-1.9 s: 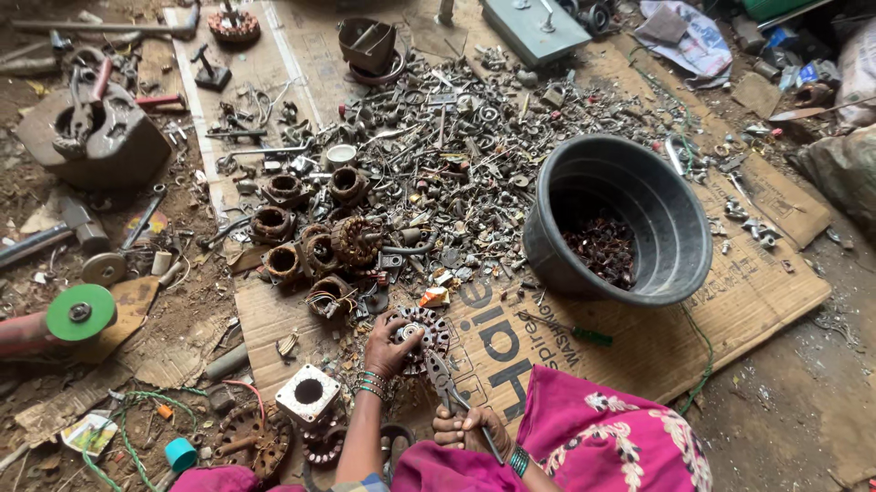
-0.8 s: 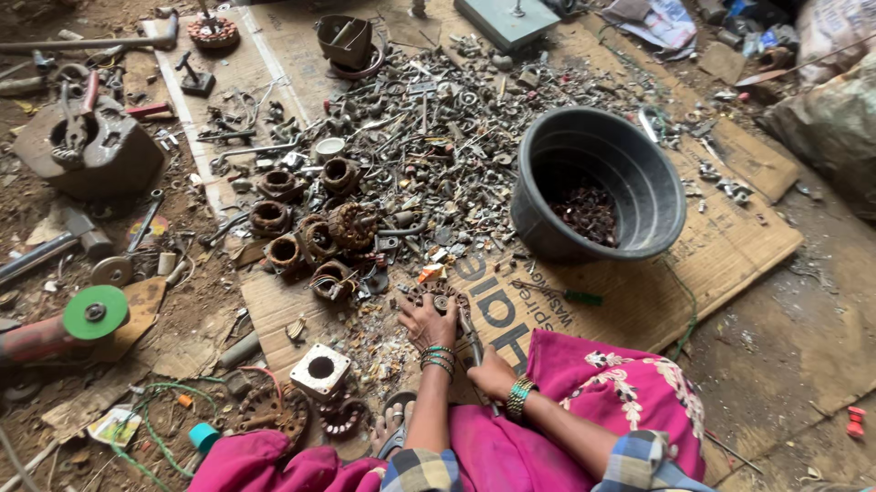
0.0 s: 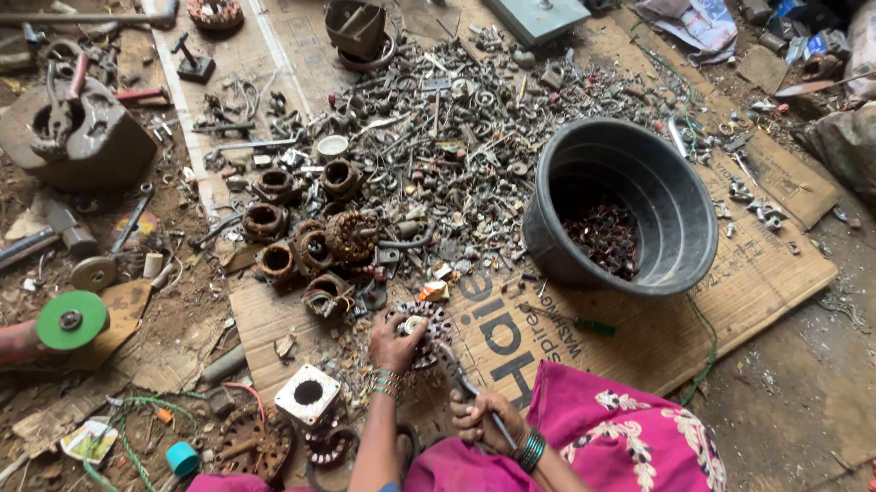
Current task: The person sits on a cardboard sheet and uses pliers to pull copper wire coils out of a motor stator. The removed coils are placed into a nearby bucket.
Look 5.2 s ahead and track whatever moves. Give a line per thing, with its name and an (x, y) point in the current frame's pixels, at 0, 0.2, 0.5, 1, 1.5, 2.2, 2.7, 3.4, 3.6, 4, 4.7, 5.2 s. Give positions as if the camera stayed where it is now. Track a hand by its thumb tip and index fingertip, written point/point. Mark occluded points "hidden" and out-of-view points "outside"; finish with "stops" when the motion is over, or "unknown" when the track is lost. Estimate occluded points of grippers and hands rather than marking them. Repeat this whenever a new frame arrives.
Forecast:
round slotted motor stator: (419, 332) (412, 333) (420, 328) (435, 328) (437, 328) (427, 323) (418, 327) (398, 334) (402, 333) stops
long metal pliers: (464, 385) (448, 381) (457, 379) (480, 370) (470, 368) (471, 372) (458, 378) (433, 379) (442, 381) (442, 368) (486, 354) (627, 235)
small copper wire coil: hidden hidden hidden hidden hidden hidden hidden hidden hidden hidden (482, 297) (623, 196)
left hand: (427, 323)/(409, 318) (418, 322)/(399, 316) (433, 320)/(411, 311) (462, 325)/(438, 324) (453, 318)/(421, 312) (451, 323)/(418, 304) (429, 327)/(409, 307) (399, 321)/(384, 307) (406, 317)/(384, 303) (402, 314)/(383, 309) (406, 309)/(385, 308) (406, 319)/(383, 307)
right hand: (477, 414)/(462, 400) (468, 414)/(451, 402) (477, 403)/(458, 396) (478, 390)/(481, 384) (465, 386)/(478, 381) (461, 390)/(465, 387) (458, 401)/(458, 387) (444, 373)/(434, 364) (445, 399)/(437, 387) (442, 393)/(438, 380) (484, 388)/(472, 384) (632, 223)/(611, 223)

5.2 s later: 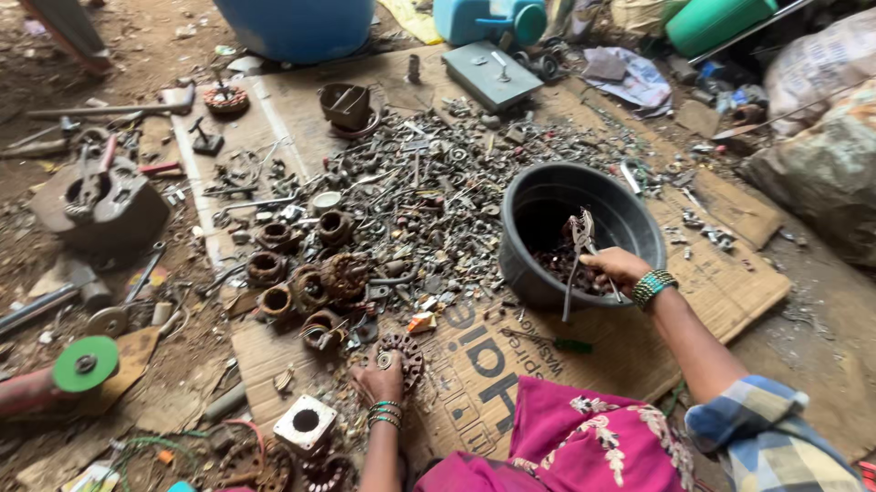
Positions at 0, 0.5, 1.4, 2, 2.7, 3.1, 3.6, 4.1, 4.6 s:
round slotted motor stator: (394, 361) (398, 362) (401, 364) (406, 362) (414, 359) (413, 359) (396, 362) stops
long metal pliers: (583, 254) (591, 271) (486, 392) (451, 412) stops
green-handled screwdriver: (556, 343) (556, 343) (556, 343) (549, 343) (489, 396) (488, 396) (451, 389) (438, 390) (455, 398)
small copper wire coil: (578, 223) (600, 252) hidden hidden hidden hidden hidden hidden hidden
left hand: (397, 351)/(375, 342) (401, 354)/(380, 343) (409, 358)/(380, 340) (415, 350)/(388, 339) (429, 350)/(399, 335) (425, 350)/(397, 334) (397, 345)/(378, 342) (383, 345)/(368, 347) (395, 349)/(372, 343)
right hand: (588, 245)/(571, 248) (602, 250)/(584, 249) (470, 396)/(472, 408) (552, 352)/(561, 315) (492, 406)/(493, 389) (499, 409)/(496, 389) (455, 401)/(459, 382) (442, 402)/(442, 381) (461, 409)/(470, 401)

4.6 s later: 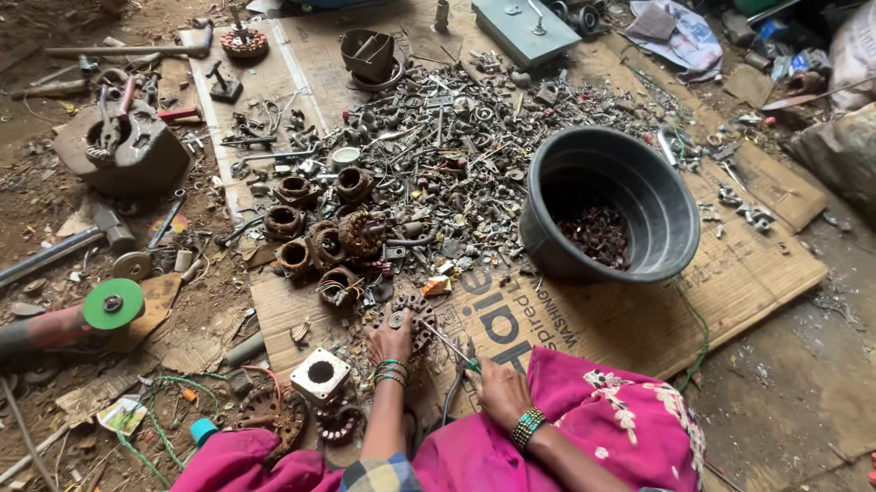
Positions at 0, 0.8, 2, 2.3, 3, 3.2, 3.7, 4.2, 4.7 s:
round slotted motor stator: (404, 323) (408, 328) (397, 331) (411, 319) (423, 321) (427, 320) (429, 320) (432, 324) (439, 320)
long metal pliers: (458, 376) (458, 376) (458, 376) (458, 376) (474, 375) (489, 362) (482, 359) (482, 351) (488, 353)
green-handled screwdriver: (467, 361) (467, 374) (523, 349) (536, 343) (547, 357) stops
left hand: (409, 309)/(386, 302) (407, 307)/(384, 298) (396, 312)/(378, 309) (413, 307)/(392, 299) (432, 310)/(411, 295) (436, 312)/(420, 296) (432, 302)/(422, 294) (434, 306)/(426, 294) (447, 306)/(443, 299)
right hand: (471, 371)/(481, 365) (468, 385)/(475, 369) (442, 368)/(450, 354) (530, 345)/(548, 335) (457, 376)/(466, 387) (486, 362)/(483, 370) (499, 360)/(505, 380) (494, 351)/(504, 369) (501, 355)/(514, 371)

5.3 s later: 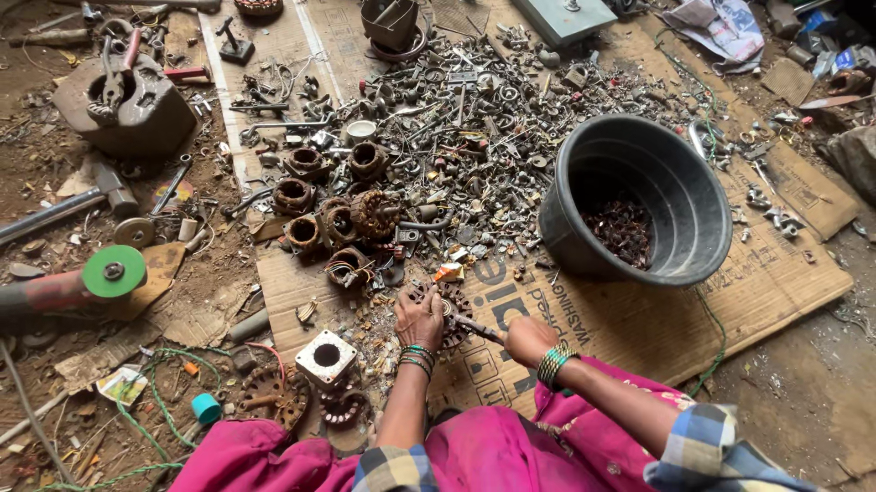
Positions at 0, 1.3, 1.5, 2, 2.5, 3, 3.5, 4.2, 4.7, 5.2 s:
round slotted motor stator: (437, 313) (430, 317) (432, 318) (399, 325) (417, 313) (434, 313) (449, 316) (437, 311) (432, 309) (443, 314)
long metal pliers: (486, 332) (480, 364) (482, 364) (447, 360) (475, 359) (488, 345) (496, 348) (484, 344) (485, 341) (496, 350)
left hand: (436, 295)/(432, 288) (434, 298)/(428, 289) (433, 297)/(427, 291) (380, 301)/(392, 315) (409, 294)/(404, 292) (433, 293)/(425, 285) (464, 301)/(452, 289) (435, 291)/(427, 288) (429, 290)/(421, 287) (453, 293)/(442, 286)
right hand: (498, 336)/(520, 348) (492, 390)/(489, 383) (492, 395)/(489, 388) (453, 385)/(442, 389) (492, 388)/(486, 387) (504, 368)/(505, 373) (509, 367)/(511, 375) (496, 370)/(500, 352) (501, 365)/(502, 359) (510, 368)/(509, 364)

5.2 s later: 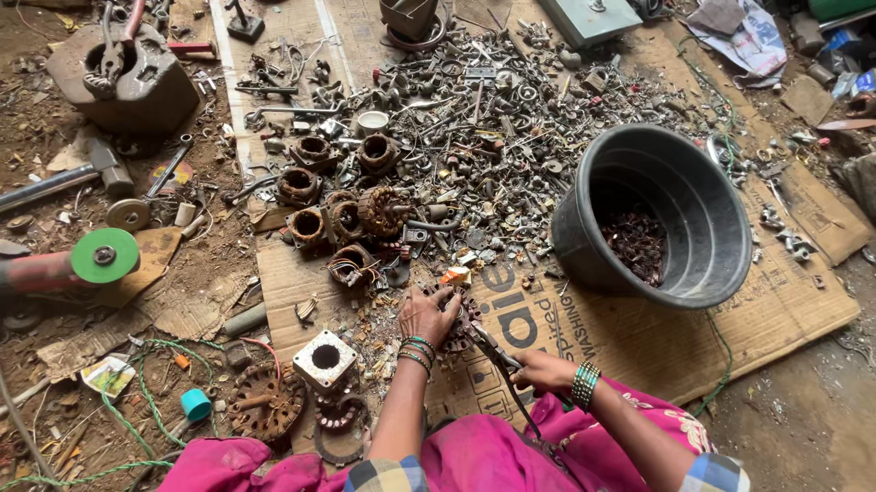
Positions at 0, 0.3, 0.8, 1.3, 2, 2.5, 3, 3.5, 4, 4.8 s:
round slotted motor stator: (446, 318) (445, 322) (428, 311) (437, 311) (433, 313) (436, 315) (405, 321) (402, 324) (410, 312) (443, 319)
green-handled screwdriver: (563, 368) (563, 368) (563, 368) (572, 370) (506, 388) (496, 384) (451, 378) (452, 362) (481, 360) (548, 388)
left hand: (458, 298)/(447, 289) (456, 302)/(446, 291) (444, 302)/(422, 288) (453, 307)/(423, 278) (446, 308)/(420, 284) (450, 309)/(424, 280) (401, 305)/(383, 293) (400, 306)/(383, 304) (409, 298)/(384, 290) (451, 307)/(420, 283)
right hand: (513, 378)/(511, 374) (509, 376)/(508, 380) (493, 391)/(494, 392) (549, 368)/(558, 366) (507, 393)/(508, 371) (496, 388)/(501, 367) (453, 392)/(458, 379) (450, 376)/(452, 356) (483, 374)/(484, 369) (464, 326)/(472, 348)

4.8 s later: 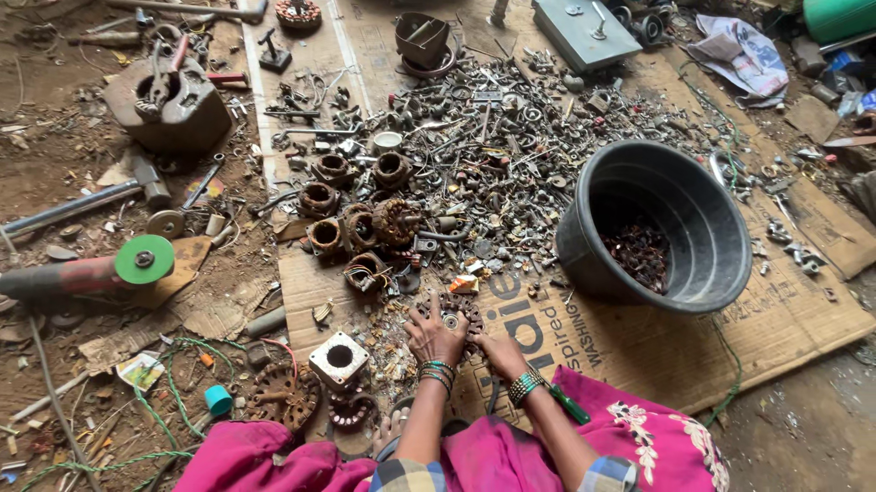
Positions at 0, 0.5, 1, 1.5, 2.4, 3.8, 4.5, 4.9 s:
round slotted motor stator: (452, 325) (458, 328) (463, 329) (452, 317) (449, 323) (437, 321) stops
green-handled screwdriver: (554, 392) (554, 392) (554, 392) (551, 390) (546, 386) (489, 378) (498, 373) (504, 364)
left hand: (460, 314)/(430, 291) (477, 333)/(452, 294) (479, 332)/(455, 292) (471, 304)/(455, 278) (463, 327)/(447, 290) (447, 314)/(431, 287) (446, 311)/(428, 283) (441, 311)/(425, 283)
right hand: (472, 331)/(479, 353) (474, 351)/(479, 351) (473, 348)/(476, 361) (524, 368)/(529, 374) (549, 382)/(554, 373) (489, 390)/(495, 373) (496, 384)/(503, 367) (504, 374)/(502, 360)

